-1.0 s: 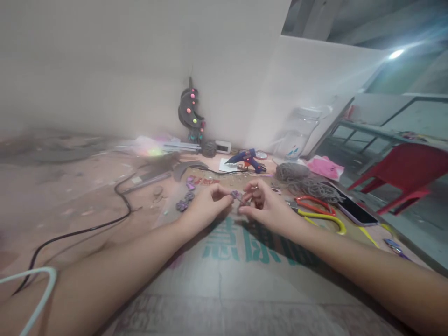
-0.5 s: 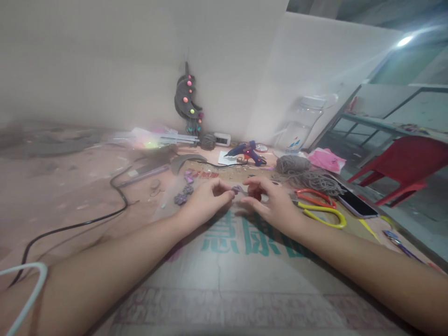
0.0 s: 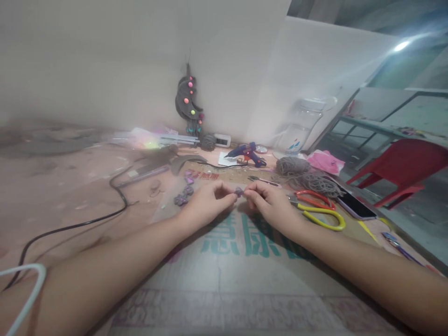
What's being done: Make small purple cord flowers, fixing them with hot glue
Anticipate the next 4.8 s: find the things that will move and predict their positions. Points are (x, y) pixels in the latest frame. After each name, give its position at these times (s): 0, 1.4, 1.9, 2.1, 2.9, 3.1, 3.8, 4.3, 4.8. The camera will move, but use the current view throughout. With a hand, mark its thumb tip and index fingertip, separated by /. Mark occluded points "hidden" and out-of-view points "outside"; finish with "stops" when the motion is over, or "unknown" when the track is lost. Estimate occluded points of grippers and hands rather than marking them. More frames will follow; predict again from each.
right hand: (246, 191)/(249, 202) (241, 199)/(240, 200) (242, 200)/(243, 206) (242, 200)/(242, 206) (243, 198)/(243, 205) (241, 200)/(240, 195) (243, 195)/(242, 199) (241, 197)/(240, 201) (242, 196)/(240, 188)

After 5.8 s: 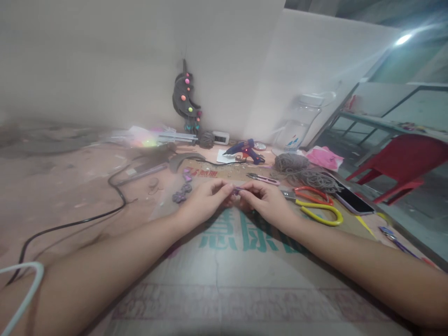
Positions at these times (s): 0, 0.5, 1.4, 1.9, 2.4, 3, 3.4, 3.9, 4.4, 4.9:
right hand: (240, 192)/(238, 197) (239, 192)/(237, 195) (241, 195)/(243, 185) (242, 193)/(243, 182) (242, 194)/(239, 185) (244, 191)/(240, 194) (243, 192)/(242, 196) (242, 191)/(242, 185) (242, 194)/(240, 203) (245, 192)/(243, 196)

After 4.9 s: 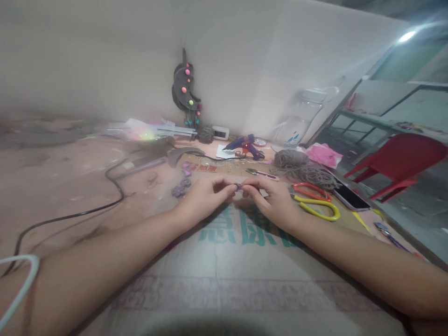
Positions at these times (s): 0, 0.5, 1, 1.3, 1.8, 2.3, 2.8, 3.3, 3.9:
right hand: (245, 187)/(243, 192) (245, 183)/(241, 188) (248, 178)/(240, 186) (242, 184)/(240, 189) (250, 173)/(249, 173) (249, 177)/(254, 172) (242, 188)/(240, 178) (242, 185)/(245, 196) (238, 184)/(240, 192)

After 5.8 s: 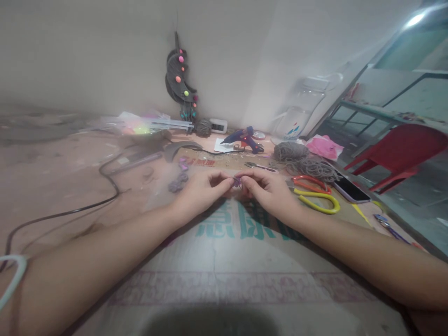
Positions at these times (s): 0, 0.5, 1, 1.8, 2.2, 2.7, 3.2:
right hand: (242, 178)/(235, 182) (237, 179)/(241, 184) (238, 179)/(240, 184) (237, 183)/(239, 185) (238, 187)/(241, 187) (238, 179)/(241, 182) (238, 181)/(235, 180)

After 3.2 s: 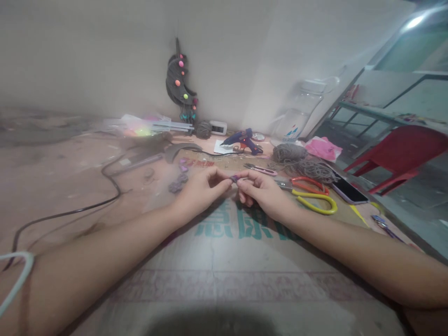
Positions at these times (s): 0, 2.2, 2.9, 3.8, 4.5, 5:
blue hot glue gun: (242, 138) (252, 137) (270, 179) (262, 186) stops
small purple cord flower: (234, 178) (230, 178) (227, 177) (225, 171) stops
left hand: (232, 182)/(228, 186) (229, 181)/(226, 182) (225, 180)/(224, 180) (223, 175)/(220, 176) stops
right hand: (236, 182)/(233, 181) (247, 145)/(253, 152) (254, 186)/(258, 188) (249, 194)/(252, 187) stops

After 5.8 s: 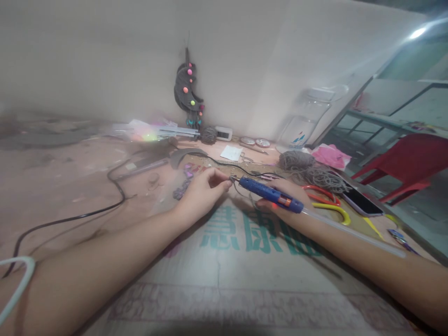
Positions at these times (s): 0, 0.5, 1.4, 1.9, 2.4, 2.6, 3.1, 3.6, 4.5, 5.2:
blue hot glue gun: (271, 194) (271, 194) (271, 193) (271, 191) (284, 146) (257, 138) (249, 145) stops
small purple cord flower: (232, 178) (233, 179) (232, 177) (232, 176) (233, 180) (232, 180) (233, 180) (233, 179) (239, 185) (241, 184)
left hand: (231, 182)/(227, 183) (231, 183)/(227, 184) (231, 182)/(227, 183) (232, 180)/(227, 182) (234, 183)/(227, 184) (233, 183)/(227, 185) (233, 183)/(228, 185) (235, 183)/(228, 186) (237, 189)/(233, 192) (240, 188)/(235, 191)
right hand: (257, 201)/(261, 195) (257, 200)/(261, 195) (257, 199)/(261, 193) (258, 199)/(262, 195) (273, 153)/(267, 162) (253, 144)/(255, 146) (247, 151)/(250, 151) (277, 163)/(266, 175) (242, 186)/(239, 186) (245, 183)/(240, 185)

